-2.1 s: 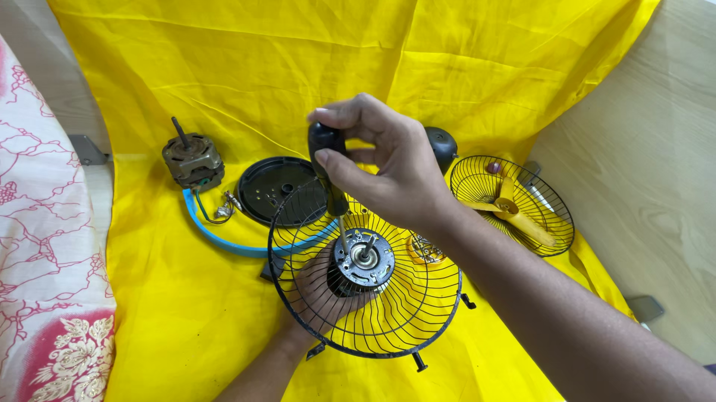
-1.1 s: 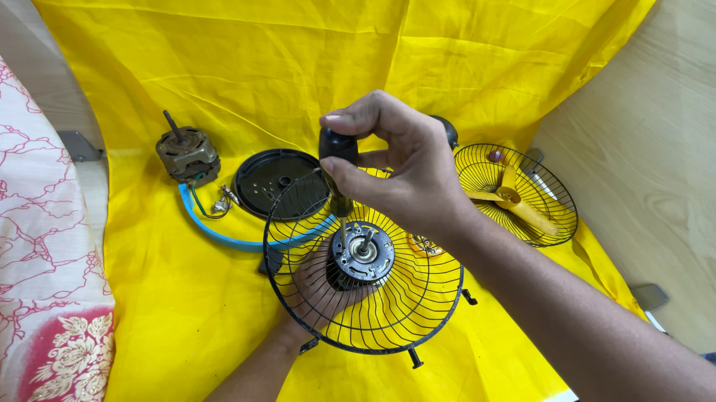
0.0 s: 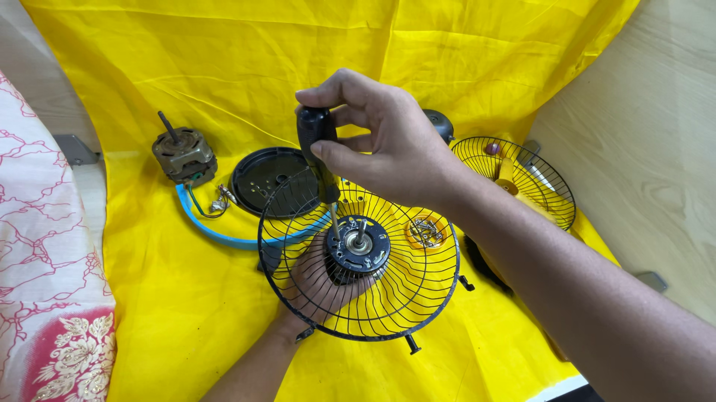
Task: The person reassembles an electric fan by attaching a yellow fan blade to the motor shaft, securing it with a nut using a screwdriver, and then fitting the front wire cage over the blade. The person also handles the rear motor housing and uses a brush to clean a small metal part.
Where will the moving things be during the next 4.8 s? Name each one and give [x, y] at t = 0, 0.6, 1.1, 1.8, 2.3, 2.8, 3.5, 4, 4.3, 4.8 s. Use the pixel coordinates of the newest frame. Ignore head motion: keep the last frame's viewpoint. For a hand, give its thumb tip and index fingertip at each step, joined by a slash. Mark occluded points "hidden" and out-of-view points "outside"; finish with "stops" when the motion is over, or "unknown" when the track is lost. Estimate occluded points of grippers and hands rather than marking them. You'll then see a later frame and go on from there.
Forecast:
black-handled screwdriver: [324, 173] [312, 168] [310, 171] [318, 168] [317, 173] [319, 176] [331, 190] [361, 180] [419, 187] [495, 246]
left hand: [378, 286]/[351, 234] [375, 284]/[352, 235] [376, 286]/[352, 239] [379, 285]/[353, 234] [380, 282]/[361, 236] [377, 285]/[354, 234] [381, 282]/[361, 235] [371, 267]/[368, 233] [369, 276]/[362, 232] [377, 284]/[349, 236]
right hand: [315, 151]/[299, 105] [301, 151]/[288, 108] [282, 157]/[296, 118] [306, 165]/[297, 120] [296, 154]/[303, 111] [317, 152]/[321, 118] [325, 170]/[354, 126] [353, 154]/[391, 108] [434, 147]/[451, 152] [511, 255]/[508, 263]

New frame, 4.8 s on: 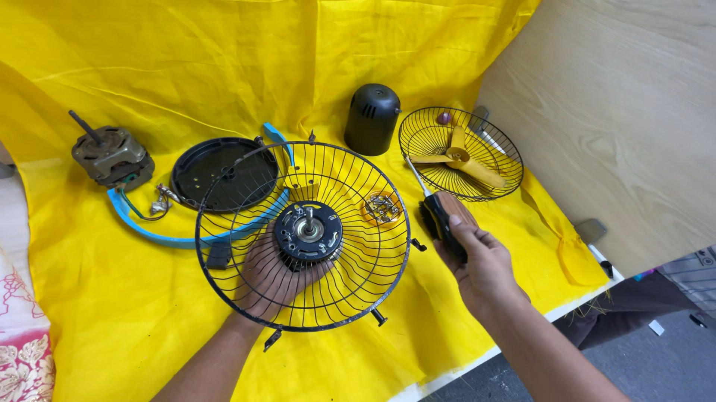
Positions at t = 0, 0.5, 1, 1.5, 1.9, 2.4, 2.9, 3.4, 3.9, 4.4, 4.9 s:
black-handled screwdriver: [436, 214] [417, 255] [415, 249] [425, 251] [443, 255] [459, 259] [472, 296] [466, 277] stops
black wire fan cage with attached motor: [307, 234] [314, 234] [321, 228] [323, 234] stops
yellow three-bladed fan propeller: [458, 156] [458, 156] [458, 156] [458, 156] [458, 156] [458, 156] [458, 156] [480, 153] [469, 143] [466, 114] [358, 180]
left hand: [331, 266]/[299, 222] [338, 266]/[301, 224] [316, 279]/[291, 246] [355, 365]/[351, 351] [446, 253]/[421, 243] [408, 211]/[397, 205] [476, 218]/[448, 202] [482, 214]/[459, 201] [493, 212]/[471, 194] [484, 149]/[444, 119] [376, 196]/[336, 196]
right hand: [459, 220]/[458, 229] [419, 264]/[439, 265] [423, 273]/[432, 265] [438, 263]/[431, 271] [465, 262]/[457, 275] [493, 268]/[486, 283] [487, 306]/[483, 291] [496, 175]/[498, 159] [487, 167]/[493, 147] [503, 133]/[480, 135] [411, 201]/[395, 202]

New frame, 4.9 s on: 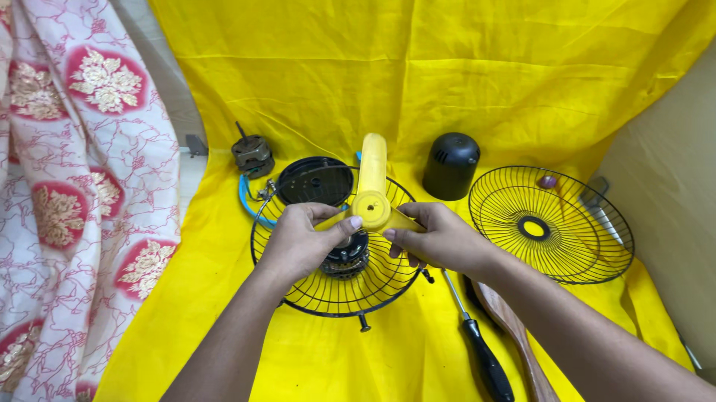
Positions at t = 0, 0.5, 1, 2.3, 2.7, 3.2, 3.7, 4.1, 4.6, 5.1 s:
yellow three-bladed fan propeller: [370, 209] [344, 226] [344, 227] [345, 221] [343, 226] stops
left hand: [357, 221]/[340, 216] [323, 237]/[308, 228] [317, 232]/[312, 217] [318, 227]/[313, 206] [317, 232]/[309, 210] [316, 235]/[308, 215] [307, 229]/[313, 210] [332, 242]/[317, 209] [304, 234]/[319, 206] [322, 236]/[319, 216]
right hand: [387, 234]/[385, 234] [356, 237]/[361, 236] [349, 243]/[351, 244] [343, 239]/[343, 247] [344, 241]/[345, 245] [341, 247]/[344, 254] [330, 255]/[336, 268] [357, 233]/[363, 230] [341, 250]/[353, 264] [364, 239]/[371, 225]

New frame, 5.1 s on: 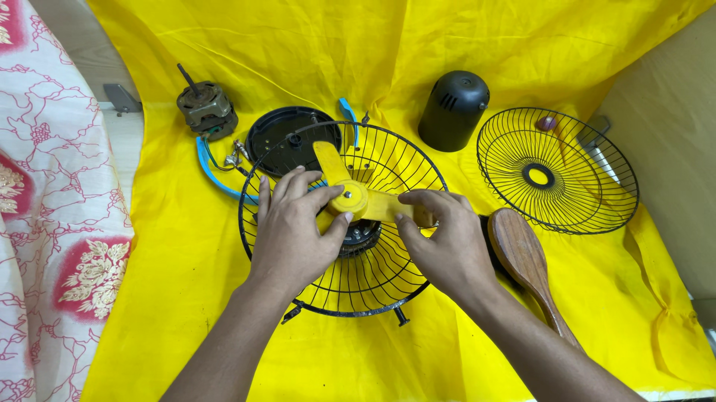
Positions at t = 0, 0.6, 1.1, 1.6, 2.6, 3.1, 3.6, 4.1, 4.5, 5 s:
left hand: [345, 216]/[337, 189] [344, 212]/[347, 188] [351, 198]/[346, 192] [355, 198]/[348, 192] [355, 205]/[338, 184] stops
right hand: [399, 216]/[404, 197] [390, 236]/[396, 208] [393, 243]/[394, 215] [397, 253]/[398, 226] [445, 215]/[449, 206] [438, 219]/[438, 211] [452, 213]/[452, 203] [443, 210]/[449, 203] [450, 208]/[452, 199] [452, 209]/[445, 199]

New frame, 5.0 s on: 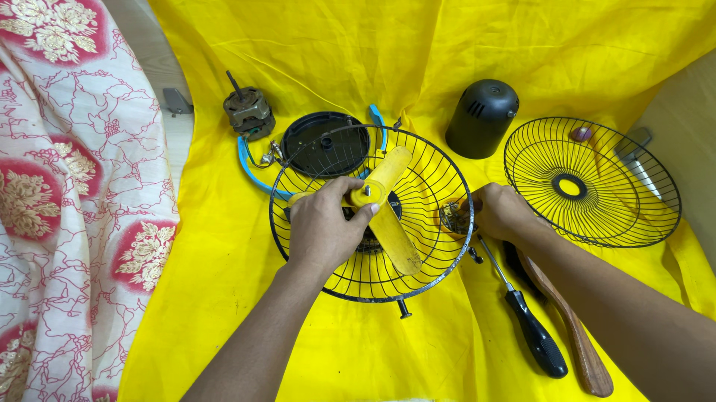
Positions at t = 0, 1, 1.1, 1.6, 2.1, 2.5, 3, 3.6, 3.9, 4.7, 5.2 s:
left hand: [374, 207]/[359, 187] [378, 209]/[362, 190] [375, 209]/[362, 190] [364, 193]/[362, 196] [366, 192]/[361, 199] [365, 188]/[363, 201] [367, 192]/[360, 198] [369, 187]/[360, 193] [369, 187]/[361, 194] [366, 185]/[359, 204] [371, 185]/[361, 198]
right hand: [475, 217]/[469, 206] [380, 183]/[378, 183] [378, 185]/[375, 187] [378, 187]/[374, 188] [379, 187]/[373, 186] [378, 184]/[372, 184] [378, 189]/[373, 189] [381, 184]/[375, 185] [380, 184]/[374, 185] [380, 191]/[377, 189] [378, 195]/[381, 195]

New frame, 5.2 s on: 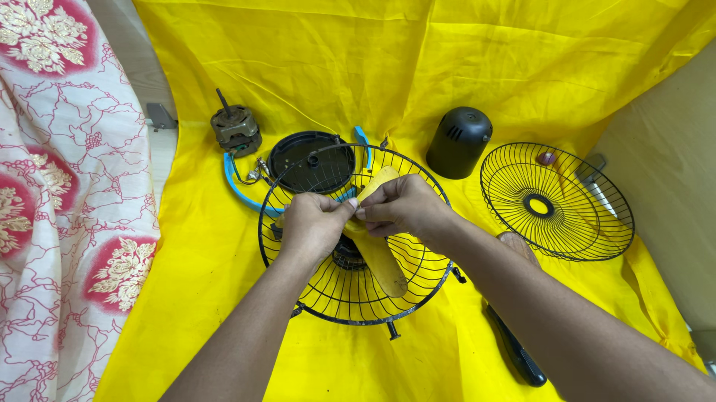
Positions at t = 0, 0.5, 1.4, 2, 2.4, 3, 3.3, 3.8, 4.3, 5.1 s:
black-handled screwdriver: [501, 333] [501, 333] [501, 333] [501, 333] [519, 316] [590, 249] [563, 202] [390, 239] [394, 240] [399, 240]
left hand: [355, 203]/[345, 216] [356, 205]/[356, 204] [357, 210]/[354, 208] [361, 205]/[359, 206] [364, 208]/[360, 204] [362, 212]/[359, 206] [361, 211]/[357, 201] [359, 214]/[355, 205] [361, 215]/[355, 208] [360, 210]/[357, 214]
right hand: [362, 213]/[365, 213] [362, 211]/[365, 210] [359, 215]/[363, 215] [498, 236]/[503, 235] [498, 342]/[514, 308] [556, 255]/[583, 239] [497, 174]/[496, 142] [388, 239]/[386, 200] [390, 237]/[387, 197] [394, 242]/[396, 201]

